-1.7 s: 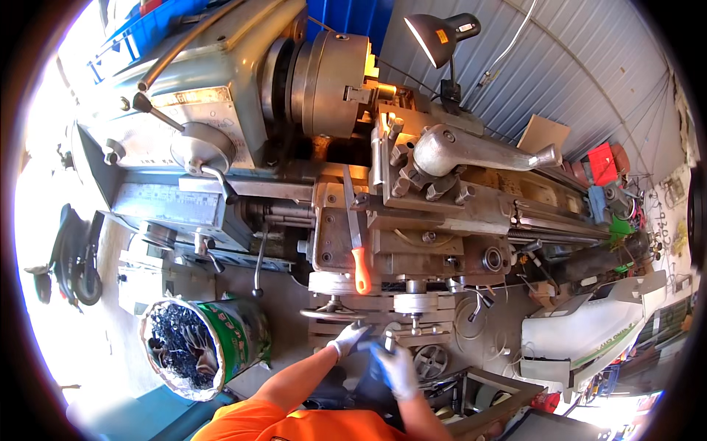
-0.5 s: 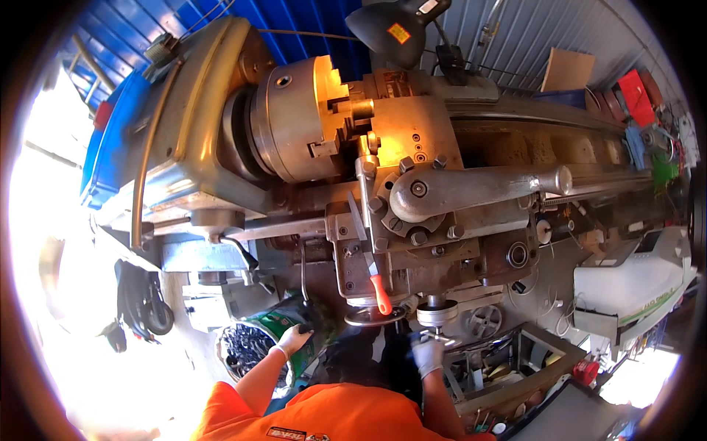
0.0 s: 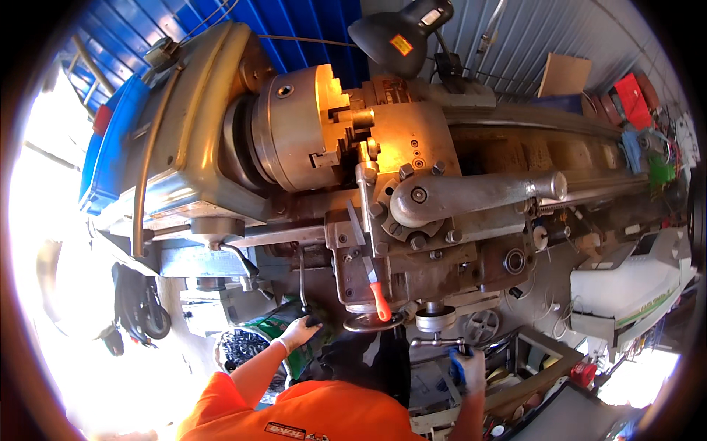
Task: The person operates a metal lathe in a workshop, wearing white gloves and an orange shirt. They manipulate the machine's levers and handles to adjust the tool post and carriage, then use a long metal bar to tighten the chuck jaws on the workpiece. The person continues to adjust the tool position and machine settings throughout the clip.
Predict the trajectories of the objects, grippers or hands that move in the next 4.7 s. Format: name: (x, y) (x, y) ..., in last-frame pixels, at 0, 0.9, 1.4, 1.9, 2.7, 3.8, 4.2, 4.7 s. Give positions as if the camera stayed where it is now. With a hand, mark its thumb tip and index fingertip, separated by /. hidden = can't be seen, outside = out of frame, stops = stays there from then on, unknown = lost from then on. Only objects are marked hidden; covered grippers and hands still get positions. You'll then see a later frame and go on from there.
round metal lathe chuck: (300, 128) (300, 128) (300, 128) (300, 128) (318, 134) (306, 129) stops
cross-slide crank with dial: (437, 342) (442, 353) (442, 353) (442, 346) (440, 340) (450, 318) (461, 314) (467, 311)
left hand: (321, 326)/(317, 322) (400, 321)/(398, 318) (375, 331)/(372, 324) (331, 332)/(326, 330) (335, 78)/(336, 68) (336, 203)/(331, 174) (136, 245)/(133, 237) (150, 208)/(146, 205)
right hand: (450, 355)/(449, 354) (444, 348)/(450, 347) (446, 348)/(453, 350) (414, 344)/(419, 343) (449, 335)/(450, 334) (450, 320)/(449, 320) (460, 320)/(457, 326) (464, 318)/(460, 324)

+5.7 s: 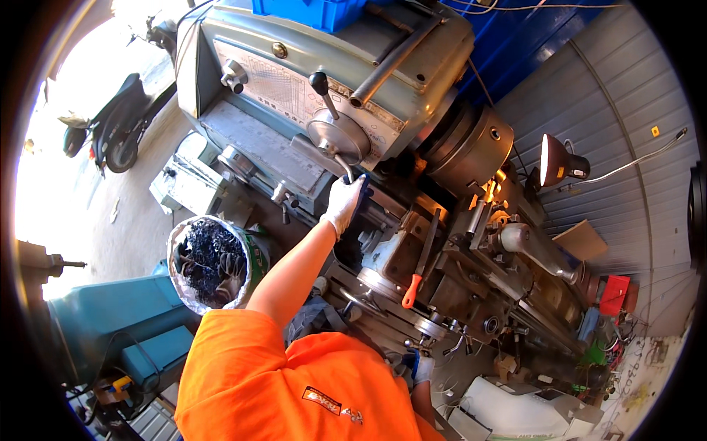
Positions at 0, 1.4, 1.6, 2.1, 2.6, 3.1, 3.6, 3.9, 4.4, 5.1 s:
round metal lathe chuck: (473, 151) (473, 151) (473, 151) (473, 151) (472, 152) (481, 163) (469, 163) stops
left hand: (365, 176)/(365, 183) (367, 181)/(367, 188) (347, 184)/(341, 187) (347, 187)/(342, 191) (354, 188)/(348, 194) (361, 195)/(356, 198) (354, 193)/(348, 196) (350, 194)/(345, 197) (356, 194)/(350, 197) (365, 193)/(364, 198)
right hand: (418, 347)/(409, 350) (416, 350)/(407, 352) (414, 349)/(407, 350) (418, 355)/(422, 360) (483, 134)/(519, 119) (488, 108)/(499, 114) (475, 126)/(509, 116) (477, 120)/(507, 121) (485, 104)/(497, 115) (481, 123)/(511, 116)

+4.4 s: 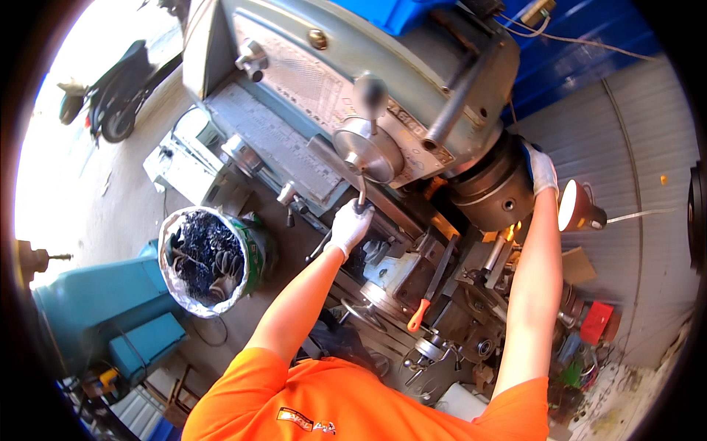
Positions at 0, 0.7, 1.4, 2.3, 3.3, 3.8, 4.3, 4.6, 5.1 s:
round metal lathe chuck: (495, 190) (494, 189) (494, 188) (491, 185) (489, 188) (491, 189) (509, 181) (494, 195) (505, 189)
straight lever with black knob: (373, 104) (373, 104) (373, 104) (373, 104) (373, 104) (373, 104) (373, 104) (371, 100) (341, 85)
bent lever with black grip: (362, 193) (371, 192) (369, 192) (366, 192) (366, 193) (361, 192) (358, 189) (347, 189) (347, 189)
left hand: (372, 208)/(364, 209) (382, 209)/(380, 213) (383, 209)/(381, 215) (376, 210)/(373, 211) (380, 209)/(375, 211) (370, 208)/(361, 208) (361, 202)/(351, 196) (373, 118)/(342, 89) (356, 74)/(338, 64)
right hand: (521, 137)/(527, 147) (516, 158)/(544, 155) (510, 166)/(545, 159) (513, 157)/(542, 153) (506, 169)/(542, 157) (511, 168)/(545, 159) (485, 193)/(532, 187) (518, 156)/(533, 151) (525, 136)/(512, 136)

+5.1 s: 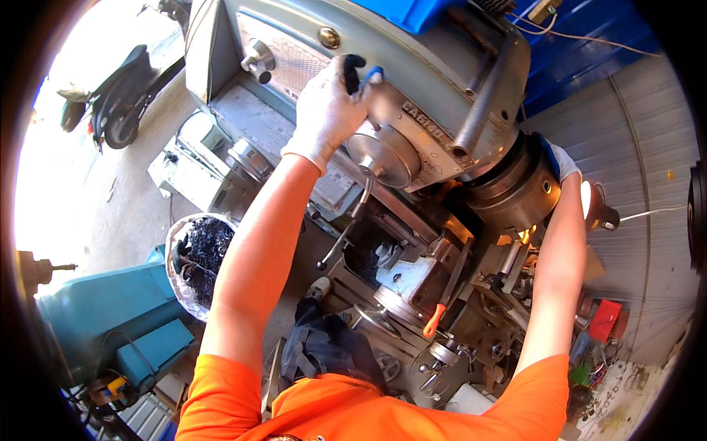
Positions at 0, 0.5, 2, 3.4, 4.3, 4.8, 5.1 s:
straight lever with black knob: (356, 86) (363, 94) (363, 94) (352, 93) (346, 95) stops
bent lever with black grip: (363, 195) (368, 194) (334, 150) stops
left hand: (373, 75)/(352, 64) (373, 214)/(366, 213) (329, 142)/(327, 136) (367, 67)/(341, 68) (341, 65)/(322, 69) (329, 62)/(311, 67) (339, 66)/(317, 69)
right hand: (538, 136)/(525, 136) (537, 166)/(560, 155) (538, 163)/(562, 157) (535, 146)/(553, 147) (511, 184)/(559, 177) (506, 198)/(551, 194) (533, 147)/(549, 156)

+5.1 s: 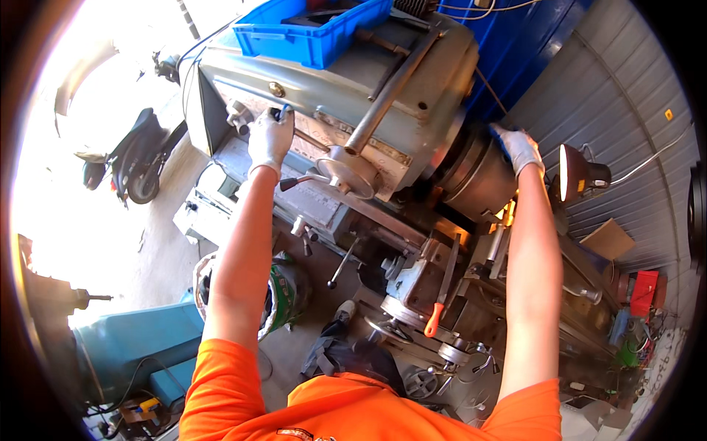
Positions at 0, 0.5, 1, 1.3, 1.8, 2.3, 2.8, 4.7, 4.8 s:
carriage handwheel: (389, 330) (389, 330) (389, 330) (389, 330) (389, 330) (375, 327) (381, 326) (390, 329) (390, 329)
cross-slide crank with dial: (446, 373) (446, 373) (446, 373) (446, 373) (446, 373) (441, 372) (438, 371) (435, 363) (435, 363)
left hand: (295, 108)/(283, 114) (287, 107)/(280, 117) (284, 111)/(280, 112) (265, 138)/(250, 123) (375, 317)/(373, 308) (370, 344)/(359, 326) (387, 336)/(383, 328) (335, 271)/(333, 271) (335, 270)/(333, 271)
right hand: (496, 127)/(522, 132) (483, 154)/(528, 144) (496, 168)/(532, 155) (611, 309)/(619, 274) (462, 379)/(468, 378) (436, 380)/(431, 380) (416, 376)/(414, 375) (491, 370)/(489, 360) (488, 371)/(484, 362)

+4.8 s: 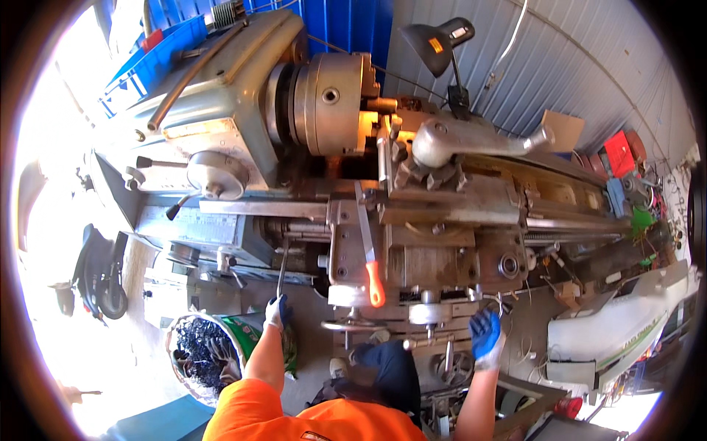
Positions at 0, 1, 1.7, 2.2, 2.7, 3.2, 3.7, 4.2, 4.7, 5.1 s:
long control lever with ball knob: (283, 270) (272, 256) (270, 256) (277, 271) stops
cross-slide crank with dial: (430, 341) (423, 360) (422, 357) stops
left hand: (283, 295)/(283, 297) (271, 274)/(270, 279) (269, 270)/(268, 276) (275, 296)/(275, 297) (338, 355)/(336, 349) (352, 351)/(357, 343) (348, 348)/(349, 342) (349, 348)/(352, 342) (342, 348)/(341, 343) (343, 348)/(343, 340)
right hand: (496, 318)/(486, 310) (440, 351)/(436, 351) (439, 359)/(440, 352) (440, 361)/(450, 346) (438, 363)/(450, 347) (434, 362)/(433, 365) (390, 363)/(382, 366) (433, 356)/(439, 343) (418, 350)/(433, 340) (420, 350)/(430, 337)

